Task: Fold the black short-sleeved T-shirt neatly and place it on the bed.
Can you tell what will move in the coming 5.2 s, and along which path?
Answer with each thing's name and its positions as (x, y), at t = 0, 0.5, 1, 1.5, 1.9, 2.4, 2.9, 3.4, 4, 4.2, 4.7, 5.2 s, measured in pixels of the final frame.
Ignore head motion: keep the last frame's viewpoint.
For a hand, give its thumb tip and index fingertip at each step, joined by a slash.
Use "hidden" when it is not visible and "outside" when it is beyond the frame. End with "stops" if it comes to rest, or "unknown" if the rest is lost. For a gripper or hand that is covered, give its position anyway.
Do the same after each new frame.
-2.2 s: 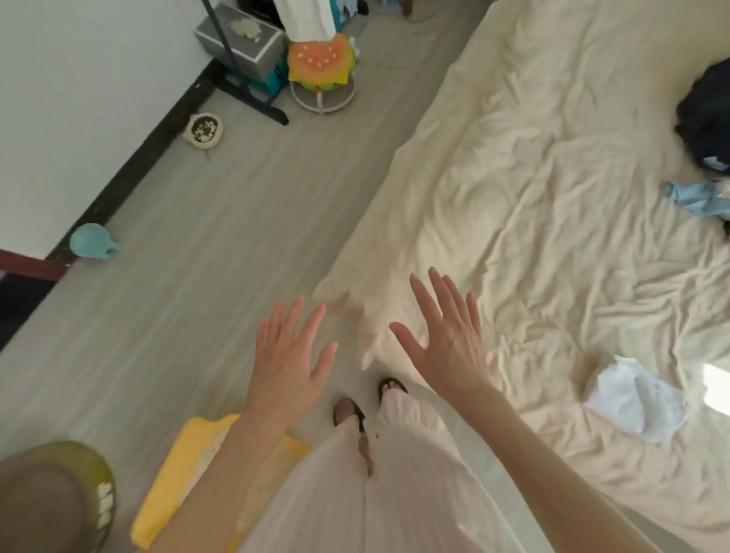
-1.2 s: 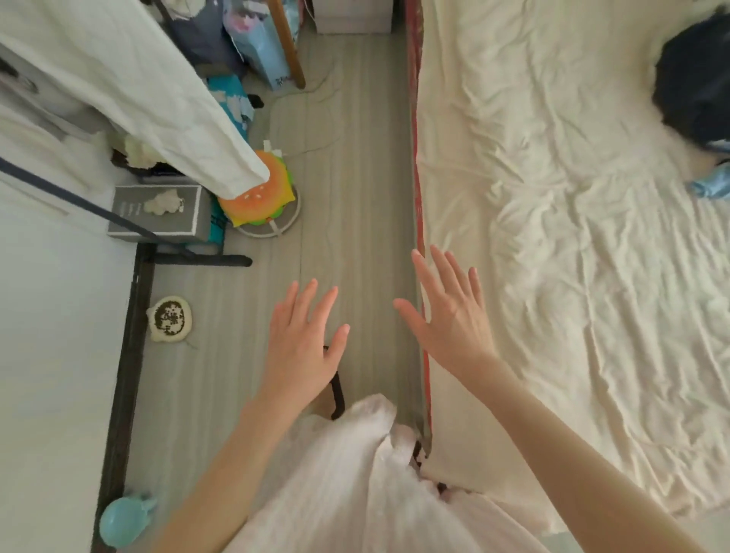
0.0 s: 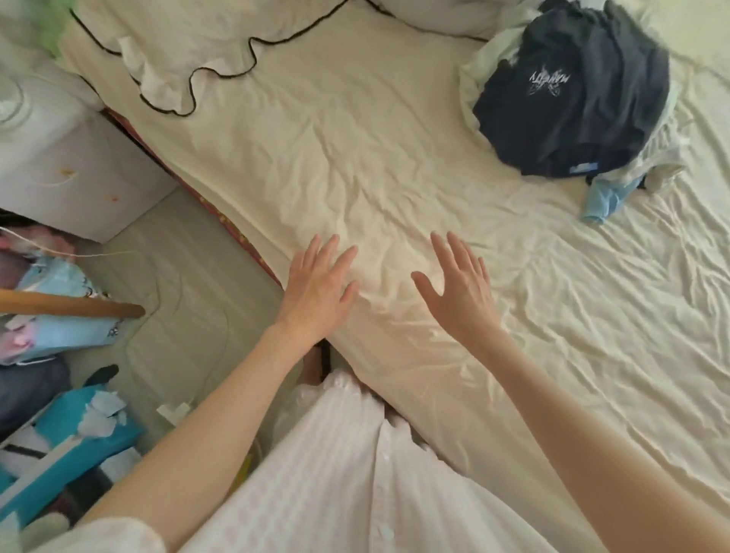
black short-sleeved T-shirt: (576, 91) (576, 91) (576, 91) (551, 105) (535, 116) (488, 194) (464, 237) (537, 233) (715, 237) (694, 171) (575, 82) (586, 29)
left hand: (356, 276)/(350, 240) (369, 218)/(368, 189) (389, 222)/(388, 180) (389, 224)/(388, 180) (411, 207)/(404, 188) (447, 271)/(446, 271) (439, 314)/(463, 302) (534, 294)/(563, 295) outside outside outside outside
right hand: (416, 272)/(437, 230) (430, 209)/(450, 191) (505, 153)/(538, 151) (529, 149)/(522, 157) (471, 209)/(464, 215) (454, 304)/(447, 311) (462, 349)/(456, 360) (595, 293)/(581, 301) unknown

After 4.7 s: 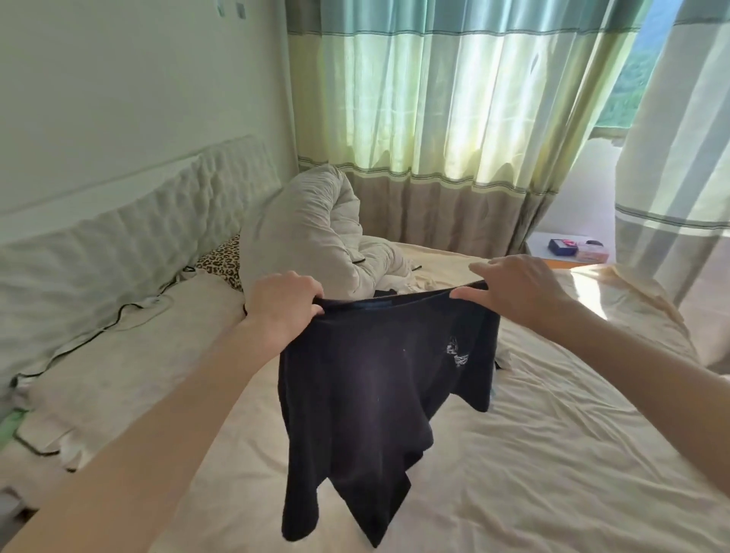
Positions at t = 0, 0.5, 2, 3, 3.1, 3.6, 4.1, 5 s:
black short-sleeved T-shirt: (371, 393) (363, 369) (346, 400) outside outside (355, 515) (358, 506) (353, 506)
left hand: (326, 298)/(323, 284) (294, 256)/(289, 250) (249, 277)/(250, 290) (132, 523)/outside (145, 488)/(113, 516) (275, 412)/(266, 415) (299, 409)/(292, 412) (294, 429)/(286, 415)
right hand: (449, 284)/(481, 278) (440, 266)/(451, 265) (434, 314)/(428, 322) (536, 443)/(612, 505) (515, 411)/(576, 455) (397, 385)/(419, 394) (389, 392)/(400, 403) (355, 445)/(363, 427)

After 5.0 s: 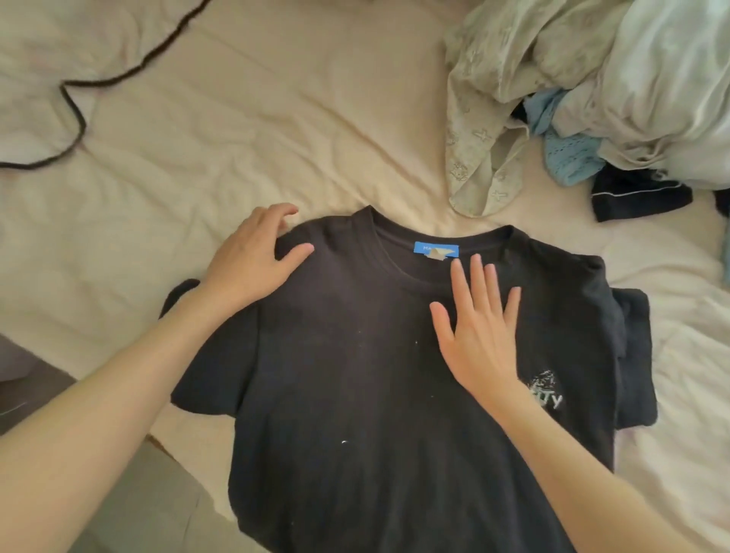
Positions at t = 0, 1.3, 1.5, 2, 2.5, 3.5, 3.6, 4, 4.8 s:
black short-sleeved T-shirt: (411, 410) (396, 448) (412, 439) (406, 446) (411, 444) (416, 447) (416, 447) (409, 444) (428, 451)
left hand: (310, 241)/(294, 204) (98, 332)/(124, 331) (166, 396)/(172, 388) (144, 416)/(132, 460) (109, 326)/(129, 327) (377, 419)/(383, 375) (424, 439)/(427, 387) (438, 436)/(435, 383) (702, 352)/(700, 335)
right hand: (437, 302)/(458, 264) (221, 394)/(242, 341) (222, 411)/(228, 358) (220, 436)/(224, 397) (260, 428)/(266, 379) (547, 423)/(556, 395) (628, 420)/(635, 407) (637, 398)/(642, 404) (692, 451)/(696, 446)

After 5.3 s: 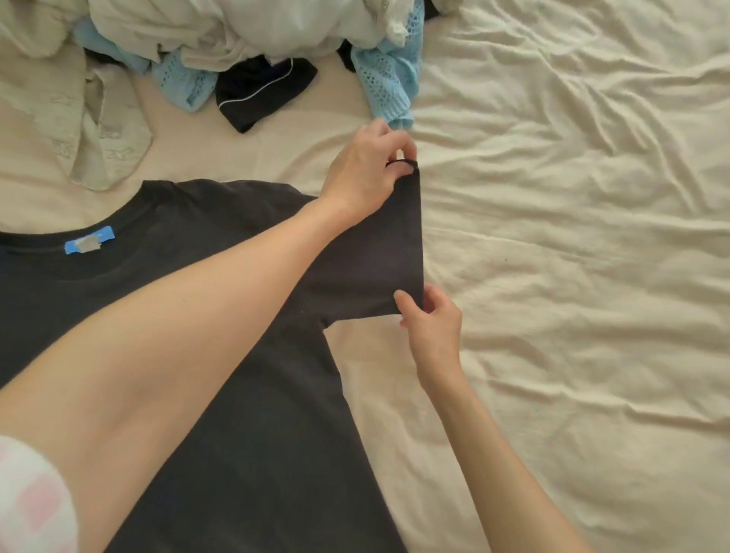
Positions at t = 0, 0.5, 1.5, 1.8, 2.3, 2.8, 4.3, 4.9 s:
black short-sleeved T-shirt: (182, 422) (166, 418) (175, 423) (183, 413) (188, 410) (191, 404) (239, 376) (112, 442)
left hand: (408, 162)/(405, 157) (318, 227)/(323, 199) (234, 231)/(240, 226) (234, 275)/(219, 250) (174, 302)/(177, 312) (220, 221)/(223, 231) outside outside
right hand: (399, 290)/(396, 287) (390, 305)/(389, 307) (259, 377)/(238, 377) (257, 396)/(242, 391) (261, 398)/(239, 385) (246, 357)/(246, 319) (14, 550)/(14, 494) (31, 463)/(59, 441)

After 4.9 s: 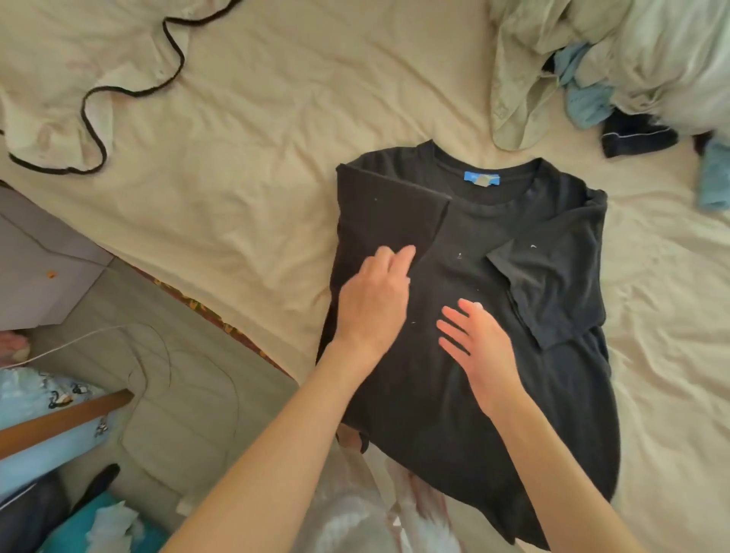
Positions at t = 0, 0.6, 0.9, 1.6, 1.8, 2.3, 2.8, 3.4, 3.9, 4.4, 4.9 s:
black short-sleeved T-shirt: (473, 319) (457, 314) (453, 306) (466, 313) (463, 320) (475, 362) (468, 367) (482, 401) (539, 448) (514, 277) (474, 265)
left hand: (406, 279)/(404, 247) (344, 304)/(339, 285) (339, 313)/(347, 297) (323, 352)/(322, 353) (308, 361)/(307, 364) (340, 472)/(341, 476) (331, 523)/(323, 504) outside outside/(273, 551) (335, 162)/(349, 159) (330, 316)/(321, 327)
right hand: (466, 305)/(454, 300) (362, 192)/(380, 177) (375, 176)/(376, 174) (379, 369)/(383, 332) (386, 383)/(389, 342) (483, 497)/(488, 453) (577, 507)/(589, 503) outside outside outside/(713, 223) (600, 369)/(589, 386)

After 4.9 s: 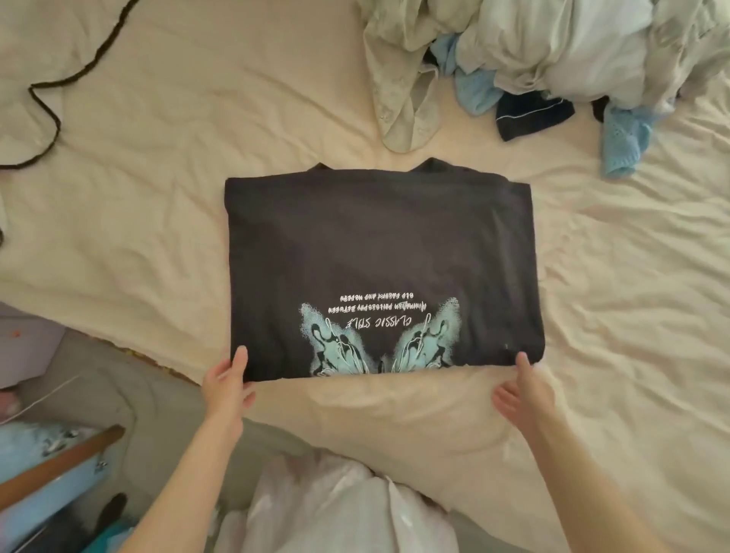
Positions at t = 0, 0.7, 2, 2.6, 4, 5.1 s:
black short-sleeved T-shirt: (382, 274) (391, 307) (481, 301) (476, 300) (459, 315) (512, 388)
left hand: (244, 349)/(243, 358) (237, 411)/(246, 403) (394, 414)/(430, 367) (422, 377)/(430, 375) (449, 316)/(451, 284) (424, 367)/(418, 342)
right hand: (517, 353)/(508, 372) (546, 376)/(538, 370) (566, 358)/(565, 359) (530, 372)/(524, 369) (476, 320)/(483, 289) (597, 393)/(609, 377)

